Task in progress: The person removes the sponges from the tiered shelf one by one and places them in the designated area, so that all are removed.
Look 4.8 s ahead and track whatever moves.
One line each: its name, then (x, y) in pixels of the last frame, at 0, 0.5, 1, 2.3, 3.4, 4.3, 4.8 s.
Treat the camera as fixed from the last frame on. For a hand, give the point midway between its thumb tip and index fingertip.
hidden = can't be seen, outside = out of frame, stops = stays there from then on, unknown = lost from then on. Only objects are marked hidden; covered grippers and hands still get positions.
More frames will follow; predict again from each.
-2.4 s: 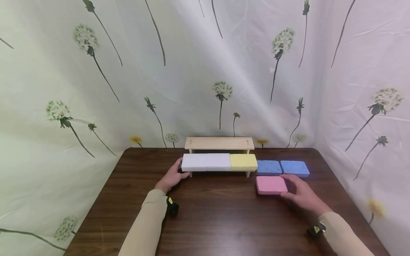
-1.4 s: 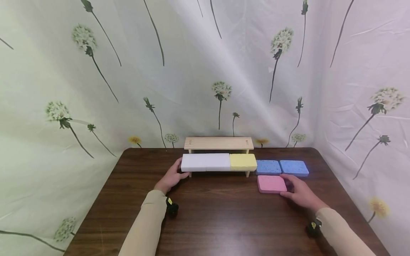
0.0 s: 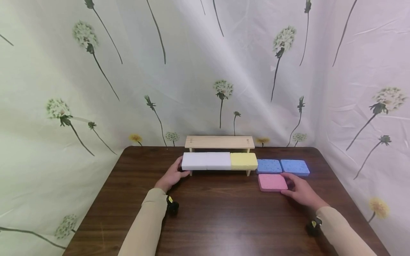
yellow sponge: (244, 161) (244, 161) (244, 161) (244, 161) (244, 160) (251, 162) (255, 163)
right hand: (272, 182) (272, 182) (274, 181) (246, 161) (243, 159) (251, 162) (255, 163)

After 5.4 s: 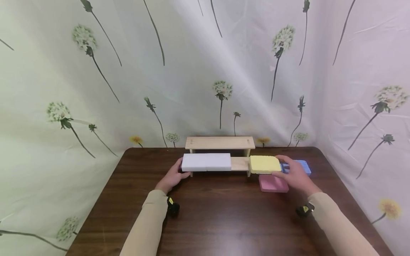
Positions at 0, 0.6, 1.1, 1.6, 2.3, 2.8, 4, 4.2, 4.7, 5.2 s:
yellow sponge: (265, 164) (274, 168) (282, 169) (287, 171) (295, 174) (301, 177) (305, 186) stops
right hand: (265, 164) (274, 167) (282, 170) (287, 172) (294, 174) (302, 177) (305, 185) stops

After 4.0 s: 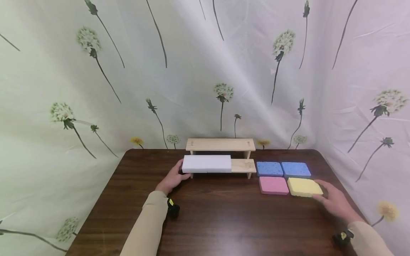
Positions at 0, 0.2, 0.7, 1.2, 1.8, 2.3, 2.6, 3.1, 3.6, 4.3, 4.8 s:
right hand: (305, 188) (305, 188) (303, 188) (303, 188) (302, 187) (301, 180) (293, 174) (275, 170) (262, 169) (241, 168) (231, 166)

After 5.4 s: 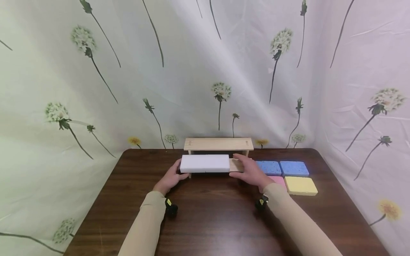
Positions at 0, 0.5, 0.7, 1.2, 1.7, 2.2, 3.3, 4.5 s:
white sponge: (217, 163) (217, 163) (217, 163) (217, 163) (218, 163) (220, 164) (237, 169) (255, 178)
right hand: (223, 164) (219, 161) (219, 161) (218, 161) (218, 162) (220, 163) (237, 168) (254, 179)

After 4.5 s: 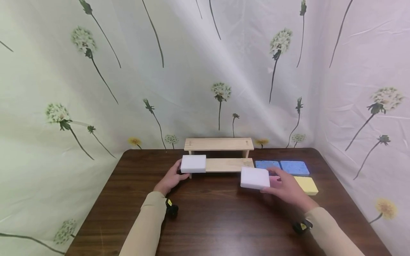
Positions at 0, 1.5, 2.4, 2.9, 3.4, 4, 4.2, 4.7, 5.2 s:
white sponge: (255, 178) (273, 191) (277, 201) (280, 203) (280, 203) (279, 203) (279, 203) (284, 202) (284, 202)
right hand: (255, 178) (272, 192) (275, 200) (277, 203) (278, 202) (278, 203) (278, 203) (280, 202) (275, 195)

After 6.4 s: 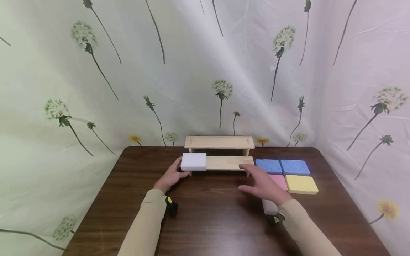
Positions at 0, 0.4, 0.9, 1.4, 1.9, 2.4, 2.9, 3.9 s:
right hand: (231, 176) (220, 170) (210, 164) (205, 163) (202, 163) (198, 161) stops

